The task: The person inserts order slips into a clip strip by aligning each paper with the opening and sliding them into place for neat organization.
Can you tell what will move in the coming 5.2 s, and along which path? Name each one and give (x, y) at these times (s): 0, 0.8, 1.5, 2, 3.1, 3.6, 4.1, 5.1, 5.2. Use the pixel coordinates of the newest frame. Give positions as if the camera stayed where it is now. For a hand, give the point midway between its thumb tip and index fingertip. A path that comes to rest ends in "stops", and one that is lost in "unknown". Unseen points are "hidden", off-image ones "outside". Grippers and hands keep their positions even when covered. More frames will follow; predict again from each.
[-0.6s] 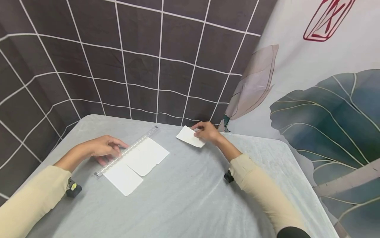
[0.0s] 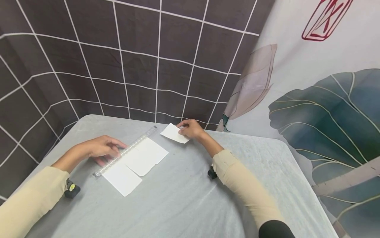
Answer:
white paper order slip: (175, 134) (165, 135) (162, 135) (162, 138) (163, 138) (162, 139) (162, 140) (169, 144) (170, 145)
clear clip strip with white slips: (126, 152) (126, 152) (126, 152) (126, 152) (126, 152) (126, 151) (125, 152) (133, 146) (134, 145)
left hand: (123, 152) (122, 152) (123, 152) (122, 152) (122, 151) (119, 156) (108, 164) (108, 158) (110, 156)
right hand: (180, 131) (171, 132) (166, 131) (165, 132) (169, 133) (157, 127) (154, 128) (162, 129) (165, 130)

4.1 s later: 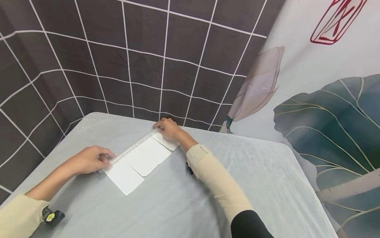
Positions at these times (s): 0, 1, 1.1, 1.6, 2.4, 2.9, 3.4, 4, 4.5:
white paper order slip: (166, 140) (172, 144) (173, 145) (187, 149) (211, 154) (218, 155) stops
clear clip strip with white slips: (129, 151) (137, 144) (138, 144) (154, 139) (182, 138) (189, 140) stops
left hand: (111, 162) (112, 156) (114, 154) (130, 143) (161, 136) (168, 137) (170, 135) stops
right hand: (157, 128) (166, 129) (168, 130) (186, 133) (212, 139) (219, 140) stops

